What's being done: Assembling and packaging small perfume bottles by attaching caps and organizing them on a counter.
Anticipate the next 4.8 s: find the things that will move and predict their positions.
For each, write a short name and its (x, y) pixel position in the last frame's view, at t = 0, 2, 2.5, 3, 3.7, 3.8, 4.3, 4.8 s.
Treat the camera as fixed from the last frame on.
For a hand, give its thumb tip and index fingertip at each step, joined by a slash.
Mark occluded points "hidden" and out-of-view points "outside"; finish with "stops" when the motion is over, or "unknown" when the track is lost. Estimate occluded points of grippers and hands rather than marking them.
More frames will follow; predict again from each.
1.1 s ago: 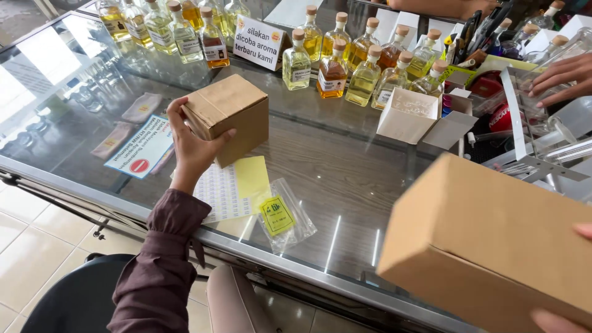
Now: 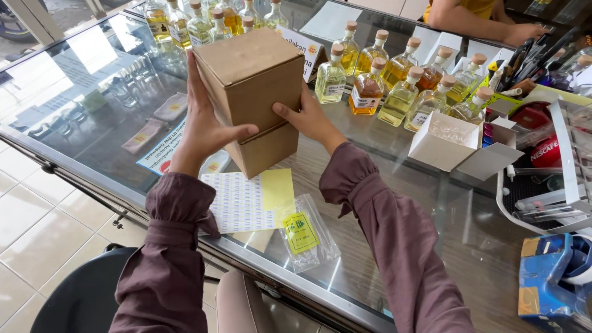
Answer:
left hand: (253, 126)/(185, 52) (383, 194)/(385, 186) (368, 179)/(369, 167) (417, 299)/(436, 204) (371, 272)/(372, 206) (373, 253)/(378, 196) (382, 253)/(388, 224) (378, 253)/(384, 225)

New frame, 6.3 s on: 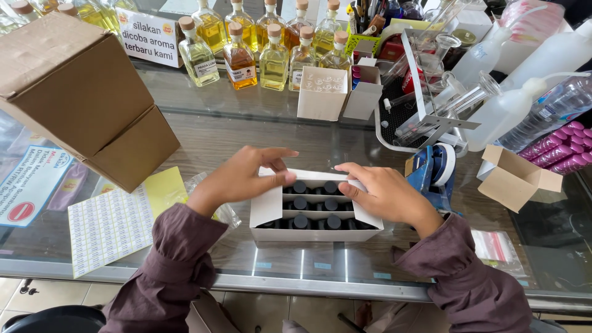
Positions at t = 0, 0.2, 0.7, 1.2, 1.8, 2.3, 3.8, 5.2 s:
white carton with dividers: (314, 209) (316, 211) (313, 206) (312, 208) (306, 173) (302, 158) (299, 152) (299, 149)
small black perfume bottle: (364, 225) (364, 225) (364, 225) (364, 225) (350, 177) (346, 164) (347, 139) (373, 163)
small black perfume bottle: (333, 222) (333, 222) (333, 222) (333, 222) (322, 178) (318, 161) stops
small black perfume bottle: (330, 204) (330, 204) (330, 204) (330, 204) (320, 165) (314, 147) stops
small black perfume bottle: hidden hidden (362, 205) (362, 205) (348, 164) (341, 145) stops
small black perfume bottle: (330, 188) (330, 188) (330, 188) (330, 188) (318, 153) (312, 133) stops
small black perfume bottle: hidden hidden (359, 190) (359, 190) (345, 152) (337, 133) stops
small black perfume bottle: (301, 222) (301, 222) (301, 222) (301, 222) (292, 178) (289, 162) stops
small black perfume bottle: (300, 203) (300, 203) (300, 203) (300, 203) (291, 165) (287, 147) stops
small black perfume bottle: (300, 187) (300, 187) (300, 187) (300, 187) (291, 153) (286, 134) stops
small black perfume bottle: hidden hidden (268, 188) (268, 188) (263, 152) (259, 135) stops
small black perfume bottle: (268, 225) (268, 225) (268, 225) (268, 225) (261, 179) hidden (260, 161) (260, 161)
small black perfume bottle: hidden hidden (267, 203) (267, 203) (262, 165) hidden (257, 146) (257, 146)
left hand: (290, 181)/(295, 156) (296, 226)/(294, 173) (230, 207)/(259, 168) (257, 258)/(258, 168) (280, 209)/(254, 133) (273, 143)/(243, 95) (316, 174)/(321, 156) (299, 169)/(302, 144)
right hand: (340, 183)/(339, 169) (339, 191)/(338, 172) (399, 193)/(373, 172) (380, 221)/(369, 176) (332, 195)/(360, 145) (357, 156)/(364, 150) (360, 125)/(372, 130) (366, 148)/(382, 146)

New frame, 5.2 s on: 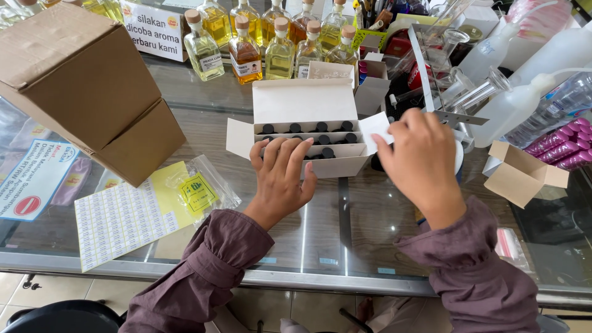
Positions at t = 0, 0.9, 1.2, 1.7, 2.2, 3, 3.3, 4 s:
small black perfume bottle: (327, 154) (394, 177) (386, 174) (388, 172) stops
small black perfume bottle: (324, 140) (324, 140) (324, 140) (320, 142) (335, 138) (367, 187) stops
small black perfume bottle: (351, 138) (351, 138) (351, 138) (351, 138) (351, 138) (351, 138) (347, 141) (380, 132)
left hand: (309, 165)/(313, 139) (307, 167)/(312, 155) (305, 164)/(311, 151) (298, 158)/(303, 147) (321, 165)/(313, 139) (329, 181)/(322, 182) (308, 156)/(307, 154) (326, 124)/(311, 131)
right hand: (375, 144)/(392, 142) (397, 162)/(429, 178) (393, 159)/(416, 178) (323, 139)/(342, 145) (344, 128)/(369, 142) (368, 171)/(391, 183) (347, 131)/(359, 127) (396, 127)/(399, 118)

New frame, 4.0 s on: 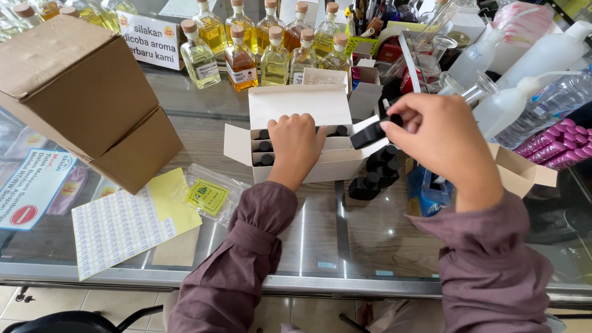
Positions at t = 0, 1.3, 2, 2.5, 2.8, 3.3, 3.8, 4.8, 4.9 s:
small black perfume bottle: (372, 134) hidden (389, 184) stops
small black perfume bottle: (316, 132) (371, 192) (361, 199) stops
small black perfume bottle: (341, 130) (341, 132) (375, 129) (391, 201) stops
small black perfume bottle: (294, 160) (294, 160) (295, 159) (295, 159) (296, 158) (294, 150) (374, 239) (367, 216) (367, 216)
left hand: (320, 129)/(306, 135) (378, 197)/(355, 200) (290, 138)/(275, 150) (295, 144)/(275, 160) (304, 155)/(278, 164) (299, 144)/(281, 164) (386, 228)/(354, 233) (302, 140)/(276, 149) (298, 140)/(276, 150)
right hand: (386, 129)/(390, 121) (349, 131)/(361, 132) (382, 118)/(405, 132) (396, 191)/(421, 208) (391, 192)/(413, 208) (427, 194)/(441, 205) (366, 246)/(373, 224) (378, 234)/(392, 216) (382, 234)/(393, 220)

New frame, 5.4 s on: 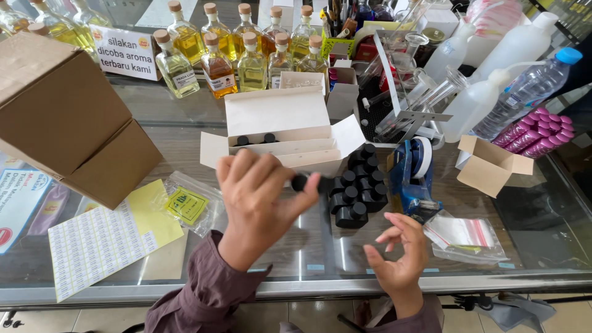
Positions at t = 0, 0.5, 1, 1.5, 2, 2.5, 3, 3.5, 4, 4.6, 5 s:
white carton with dividers: (282, 154) (282, 154) (282, 154) (282, 154) (282, 154) (282, 154) (282, 154) (282, 150) (288, 148) (260, 158) (257, 163)
small black perfume bottle: (307, 183) (383, 234) (379, 221) (380, 212) stops
small black perfume bottle: (269, 138) (269, 138) (269, 138) (273, 132) (320, 212) (369, 251) (396, 228) (391, 228) stops
small black perfume bottle: (242, 141) (242, 141) (242, 141) (242, 141) (242, 141) (242, 141) (242, 141) (242, 141) (242, 141) (210, 157) (218, 154)
left hand: (323, 175)/(294, 181) (337, 189)/(316, 190) (263, 131)/(243, 136) (274, 122)/(254, 134) (337, 193)/(301, 205) (371, 230)/(350, 257) (214, 126)/(204, 139) (229, 122)/(231, 127) (231, 130)/(224, 142) (200, 151)/(192, 137) (188, 159)/(195, 140)
right hand: (371, 245)/(390, 222) (374, 248)/(386, 229) (373, 234)/(387, 215) (377, 232)/(399, 203) (390, 239)/(402, 230) (365, 245)/(370, 234) (381, 237)/(409, 226) (421, 234)/(449, 211) (243, 144)/(261, 135) (205, 159)/(229, 162) (242, 139)/(273, 148)

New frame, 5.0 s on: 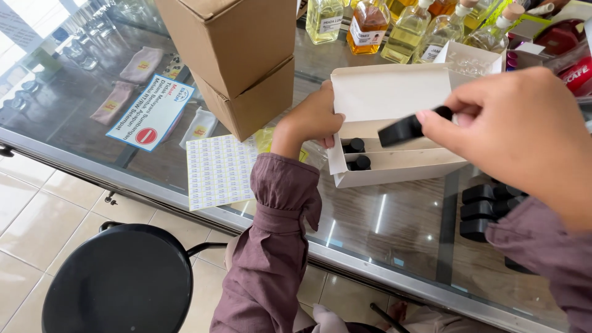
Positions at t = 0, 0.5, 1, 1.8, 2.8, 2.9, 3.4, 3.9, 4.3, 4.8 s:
white carton with dividers: (398, 143) (398, 149) (398, 147) (397, 144) (392, 144) (392, 143) (393, 143) (392, 143) (393, 142) (389, 134)
small black perfume bottle: (412, 129) (453, 194) stops
small black perfume bottle: (360, 163) (360, 163) (360, 163) (351, 161) (493, 169) (489, 173) (489, 179) stops
small black perfume bottle: (354, 145) (354, 145) (354, 145) (354, 145) (354, 145) (354, 145) (354, 145) (346, 137) (353, 130) (533, 226)
left hand: (334, 118)/(340, 99) (338, 118)/(342, 99) (338, 118)/(342, 97) (342, 115)/(334, 96) (327, 114)/(335, 92) (328, 115)/(336, 92) (328, 115)/(336, 94) (331, 116)/(320, 85) (341, 112)/(323, 84) (341, 105)/(331, 83)
right hand: (431, 118)/(475, 140) (456, 187)/(488, 209) (439, 173)/(484, 194) (351, 151)/(351, 131) (491, 156)/(511, 161) (484, 161)/(506, 165) (482, 158)/(512, 161) (344, 133)/(367, 141) (347, 121)/(374, 128) (535, 214)/(546, 203)

